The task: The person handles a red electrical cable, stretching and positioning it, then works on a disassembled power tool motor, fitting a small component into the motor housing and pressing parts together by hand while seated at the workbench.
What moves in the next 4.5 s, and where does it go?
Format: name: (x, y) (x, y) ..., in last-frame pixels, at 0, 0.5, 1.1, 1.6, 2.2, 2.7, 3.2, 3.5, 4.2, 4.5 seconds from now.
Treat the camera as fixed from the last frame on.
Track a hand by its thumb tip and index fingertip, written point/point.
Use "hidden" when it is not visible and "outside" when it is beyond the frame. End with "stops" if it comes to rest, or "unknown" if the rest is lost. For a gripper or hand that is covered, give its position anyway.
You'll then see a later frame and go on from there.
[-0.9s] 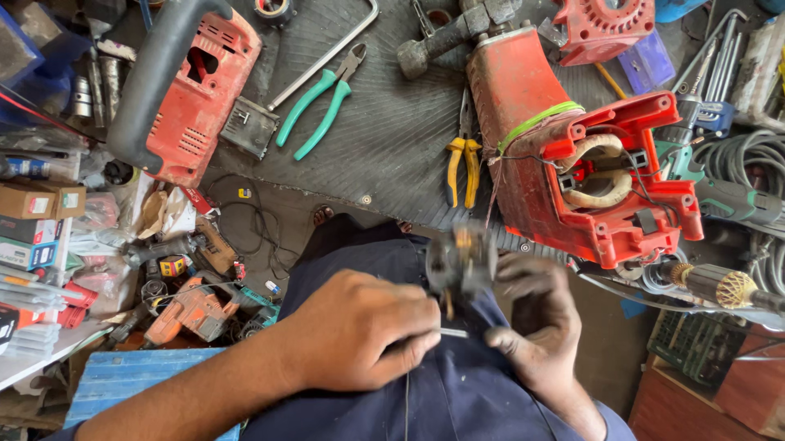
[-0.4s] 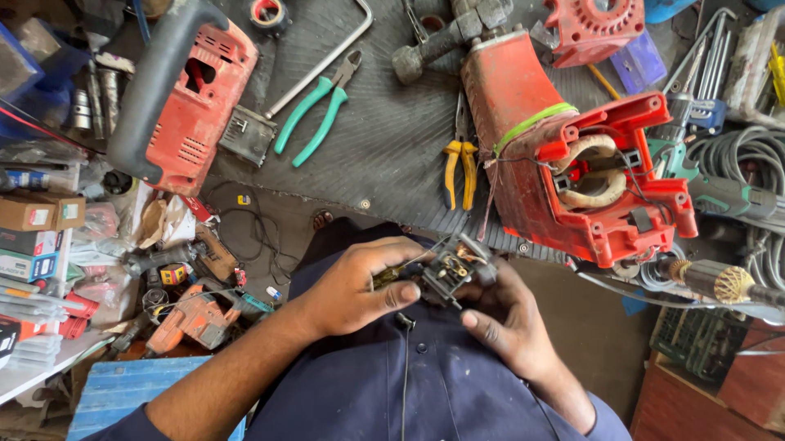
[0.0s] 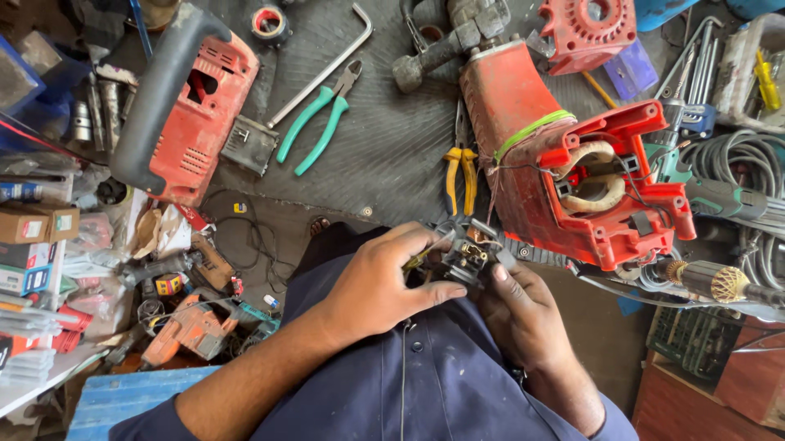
black plastic motor brush holder assembly: (467, 257) (444, 244) (351, 247) (358, 265) (391, 270) (435, 279) (452, 288) (465, 286) (468, 286) (461, 289)
small yellow-handled screwdriver: (420, 258) (385, 237) (289, 236) (285, 269) (342, 271) (413, 290) (435, 299) (450, 305) stops
left hand: (460, 296)/(441, 249) (429, 296)/(423, 215) (314, 302)/(315, 223) (276, 282)/(285, 267) (334, 281)/(324, 268) (394, 300)/(394, 287) (428, 330)/(411, 294) (442, 320)/(432, 303) (447, 320)/(429, 301) (441, 320)/(422, 300)
right hand: (499, 270)/(465, 255) (471, 273)/(454, 244) (336, 292)/(349, 258) (319, 309)/(348, 268) (364, 317)/(384, 276) (426, 326)/(428, 281) (441, 327)/(449, 269) (456, 320)/(462, 262) (504, 308)/(503, 272) (495, 314)/(492, 289)

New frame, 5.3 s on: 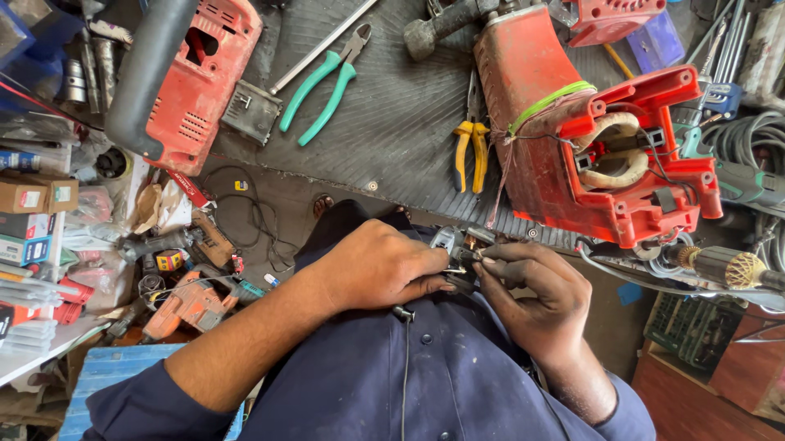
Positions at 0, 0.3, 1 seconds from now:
right hand: (480, 266)/(494, 268) (484, 280)/(486, 266) (486, 282)/(479, 271)

